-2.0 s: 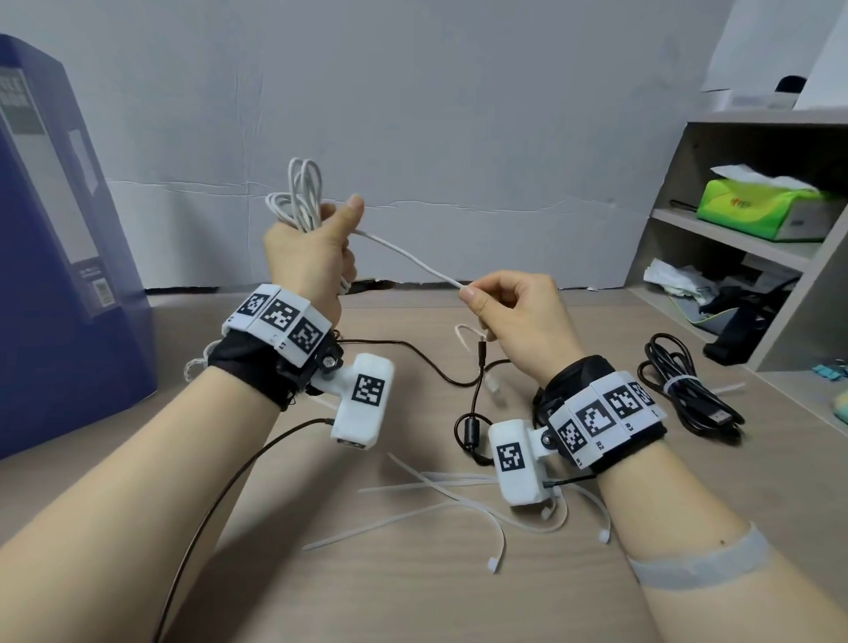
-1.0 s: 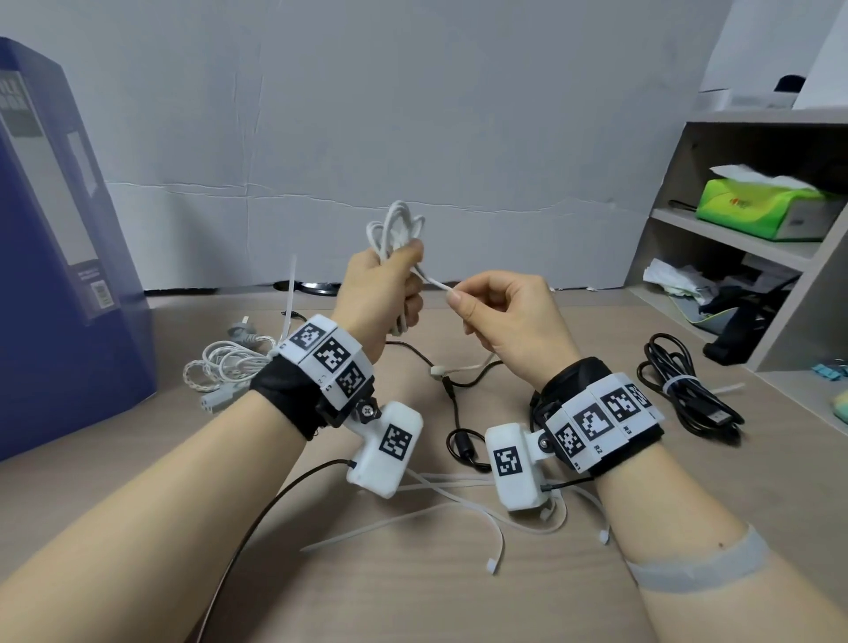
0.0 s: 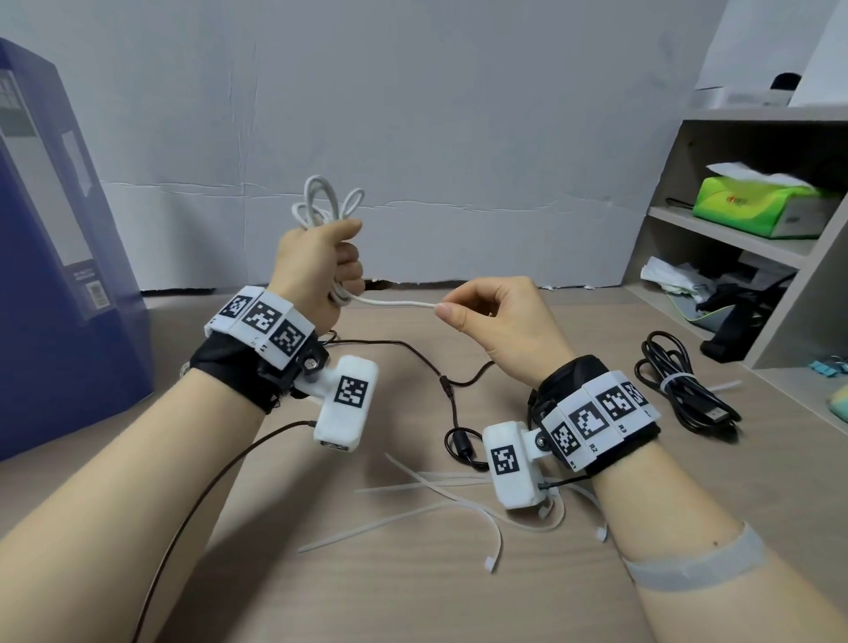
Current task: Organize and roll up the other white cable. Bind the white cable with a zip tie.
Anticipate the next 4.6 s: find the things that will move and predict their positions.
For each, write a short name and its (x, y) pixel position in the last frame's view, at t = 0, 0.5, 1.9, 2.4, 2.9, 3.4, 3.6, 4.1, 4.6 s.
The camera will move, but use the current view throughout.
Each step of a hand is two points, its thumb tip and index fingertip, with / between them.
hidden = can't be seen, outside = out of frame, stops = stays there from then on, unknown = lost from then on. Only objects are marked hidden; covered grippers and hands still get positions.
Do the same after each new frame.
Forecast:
white cable: (327, 232) (425, 301) (447, 267) (470, 295) (408, 231) (372, 196) (380, 203) (394, 223) (408, 248)
white zip tie: (473, 504) (473, 504) (473, 504) (473, 504) (473, 504) (473, 504) (433, 478) (471, 391) (455, 285)
left hand: (357, 231)/(335, 236) (472, 336)/(433, 323) (455, 290)/(455, 306) (490, 337)/(471, 339) (430, 241)/(409, 267) (394, 202)/(376, 223) (404, 208)/(384, 229) (420, 228)/(402, 249) (432, 252)/(419, 273)
right hand: (439, 308)/(445, 313) (448, 312)/(441, 305) (431, 268)/(421, 291) (443, 269)/(432, 283) (414, 280)/(398, 296) (395, 465)/(417, 451) (404, 462)/(418, 461) (462, 305)/(472, 315) (517, 266)/(515, 271)

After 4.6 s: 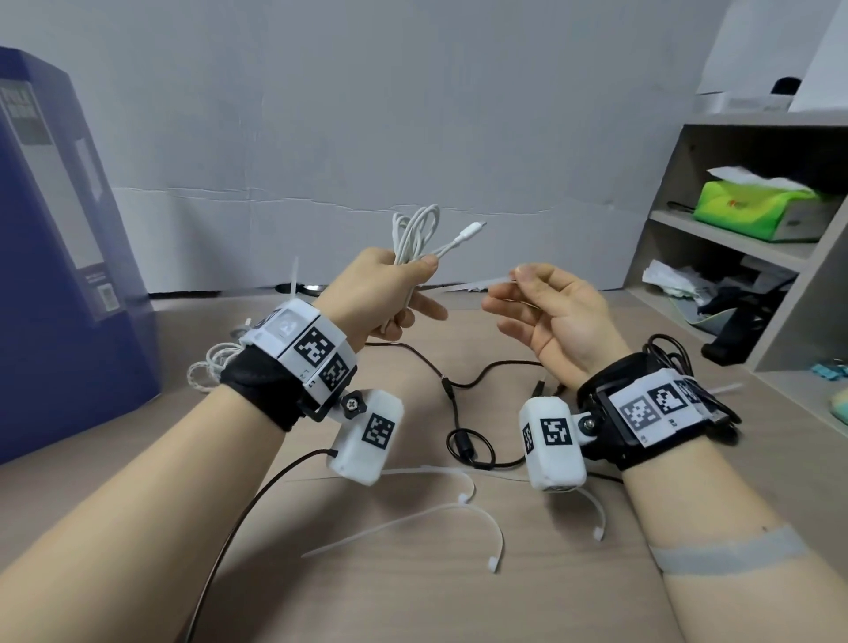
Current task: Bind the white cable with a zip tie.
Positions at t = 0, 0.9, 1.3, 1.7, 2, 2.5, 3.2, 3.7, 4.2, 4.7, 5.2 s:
white cable: (411, 252) (419, 256) (441, 271) (460, 260) (449, 288) (466, 296) (458, 318) (459, 314) (461, 314) (458, 315) (448, 325)
white zip tie: (457, 288) (457, 289) (470, 286) (460, 282) (453, 267) (456, 244) (455, 264) (458, 266) (472, 269) (455, 262) (449, 267)
left hand: (434, 256)/(421, 276) (441, 275)/(437, 284) (464, 290)/(451, 311) (452, 233)/(459, 310) (451, 251)/(442, 311) (458, 258)/(437, 228) (450, 246)/(454, 270) (457, 250)/(456, 276) (470, 267)/(470, 290) (456, 255)/(450, 292) (456, 252)/(438, 317)
right hand: (518, 269)/(515, 274) (487, 280)/(485, 275) (467, 301)/(468, 296) (457, 299)/(462, 290) (447, 294)/(451, 296) (464, 282)/(465, 292) (453, 293)/(452, 314) (453, 287)/(451, 307) (467, 274)/(459, 294) (456, 281)/(454, 305) (450, 287)/(450, 323)

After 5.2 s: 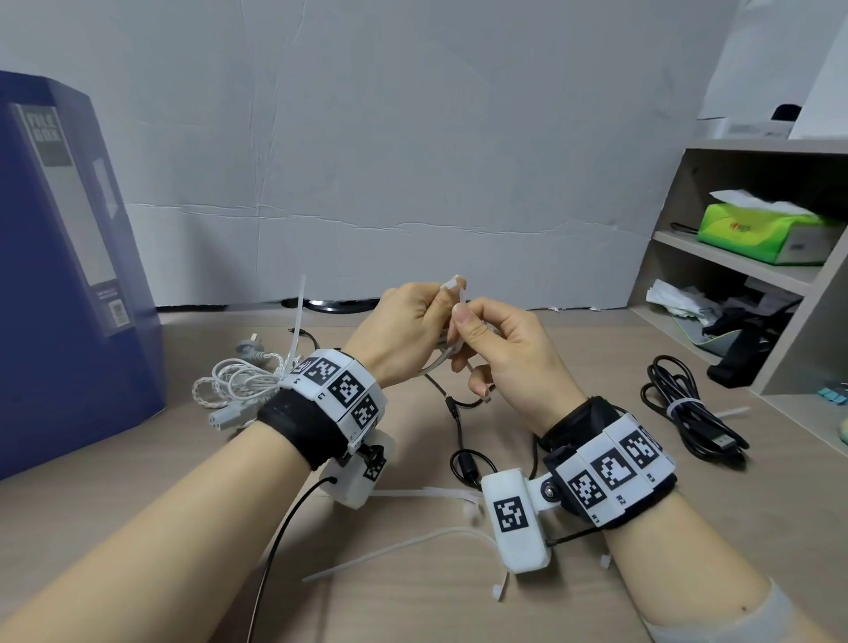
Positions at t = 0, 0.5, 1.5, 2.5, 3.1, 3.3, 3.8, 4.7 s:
white zip tie: (456, 289) (456, 300) (454, 296) (460, 302) stops
left hand: (462, 273)/(444, 337) (463, 289)/(451, 331) (460, 289)/(450, 332) (461, 308)/(484, 312) (462, 307)/(490, 306) (461, 304)/(492, 299) (460, 301)/(494, 302) (460, 306)/(495, 308)

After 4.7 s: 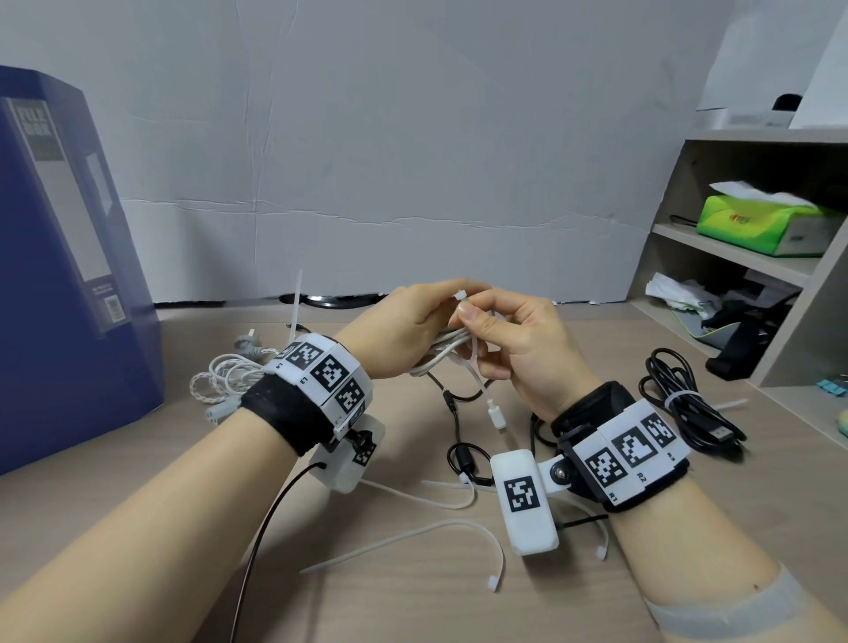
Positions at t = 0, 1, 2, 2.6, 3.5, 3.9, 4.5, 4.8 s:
white cable: (450, 341) (431, 340) (453, 281) (446, 275) (386, 251) (407, 266) (434, 288) (420, 299)
white zip tie: (461, 298) (457, 301) (459, 274) (461, 283) (428, 277) (430, 304) (446, 313) (435, 317)
left hand: (456, 299)/(491, 301) (462, 303)/(504, 293) (429, 263)/(457, 231) (438, 273)/(448, 257) (403, 262)/(407, 260) (425, 283)/(424, 265) (443, 291)/(444, 286) (430, 293)/(429, 291)
right hand: (460, 307)/(455, 326) (457, 319)/(460, 316) (488, 282)/(498, 288) (484, 292)/(488, 300) (481, 286)/(485, 296) (459, 327)/(457, 322) (456, 318)/(438, 339) (453, 325)/(438, 343)

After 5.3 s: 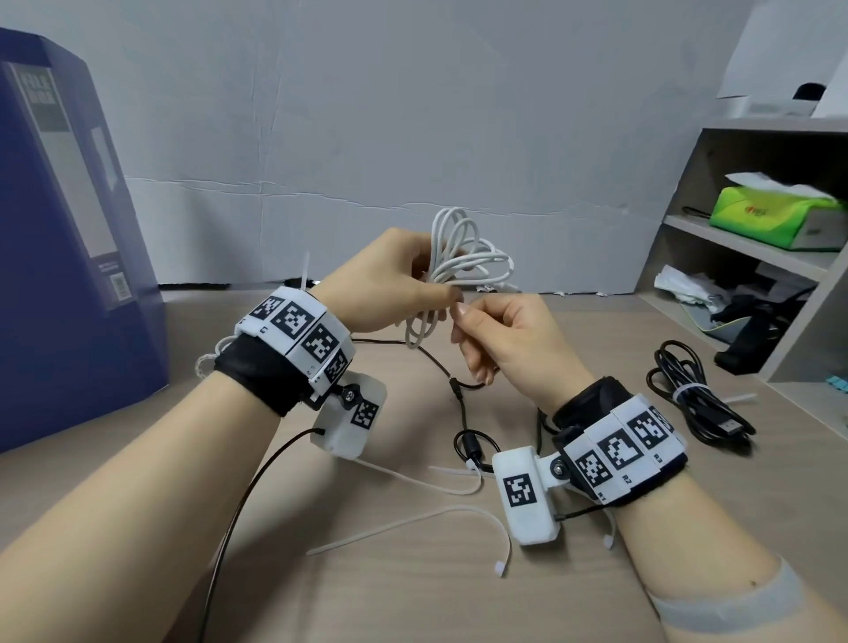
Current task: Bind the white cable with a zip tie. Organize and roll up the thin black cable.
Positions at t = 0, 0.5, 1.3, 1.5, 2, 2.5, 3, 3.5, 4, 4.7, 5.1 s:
white cable: (448, 272) (420, 262) (317, 357) (318, 359) (356, 349) stops
white zip tie: (452, 301) (457, 292) (295, 421) (293, 421) (318, 433) stops
thin black cable: (447, 373) (447, 373) (447, 373) (447, 373) (447, 375) (441, 370) (489, 249) (489, 235) (519, 213) (578, 247) (530, 296)
left hand: (456, 290)/(459, 284) (430, 274)/(430, 264) (324, 366)/(322, 347) (322, 374)/(330, 346) (411, 353)/(415, 319) (413, 343)/(429, 348) (468, 203)/(457, 222) (452, 207)/(453, 243) (398, 174)/(417, 196) (490, 271)/(495, 279) (458, 256)/(465, 287)
right hand: (458, 306)/(458, 342) (459, 299)/(455, 338) (434, 389)/(467, 389) (452, 415)/(469, 404) (464, 409)/(471, 403) (464, 408)/(470, 413) (455, 286)/(483, 312) (477, 248)/(481, 276) (530, 298)/(531, 332) (556, 220)/(533, 229) (561, 313)/(537, 286)

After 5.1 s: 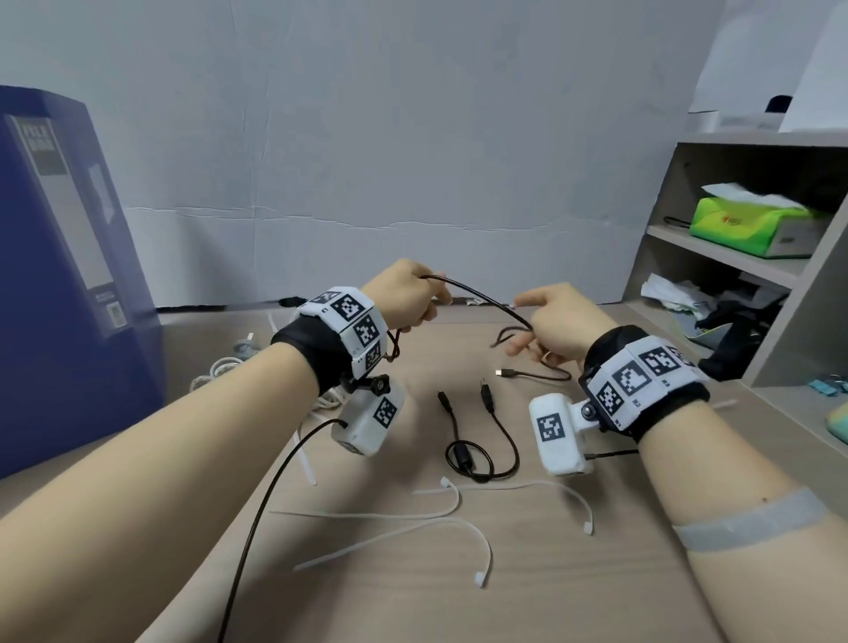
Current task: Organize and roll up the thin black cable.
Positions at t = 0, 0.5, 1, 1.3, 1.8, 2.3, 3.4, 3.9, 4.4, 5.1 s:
thin black cable: (510, 312) (478, 329) (482, 282) (432, 303) (440, 297) (453, 301) (443, 315) (454, 307) (453, 282) (461, 255)
left hand: (440, 275)/(447, 305) (436, 294)/(432, 306) (422, 283)/(419, 308) (435, 320)/(420, 343) (423, 288)/(430, 317) (422, 299)/(422, 330) (414, 295)/(427, 321) (422, 278)/(431, 294) (435, 305)/(421, 308) (380, 230)/(394, 280)
right hand: (541, 327)/(518, 301) (450, 293)/(451, 317) (504, 298)/(502, 268) (434, 304)/(422, 300) (444, 292)/(447, 300) (430, 305)/(449, 314) (451, 295)/(452, 327) (459, 279)/(467, 304) (473, 276)/(485, 315) (500, 263)/(513, 305)

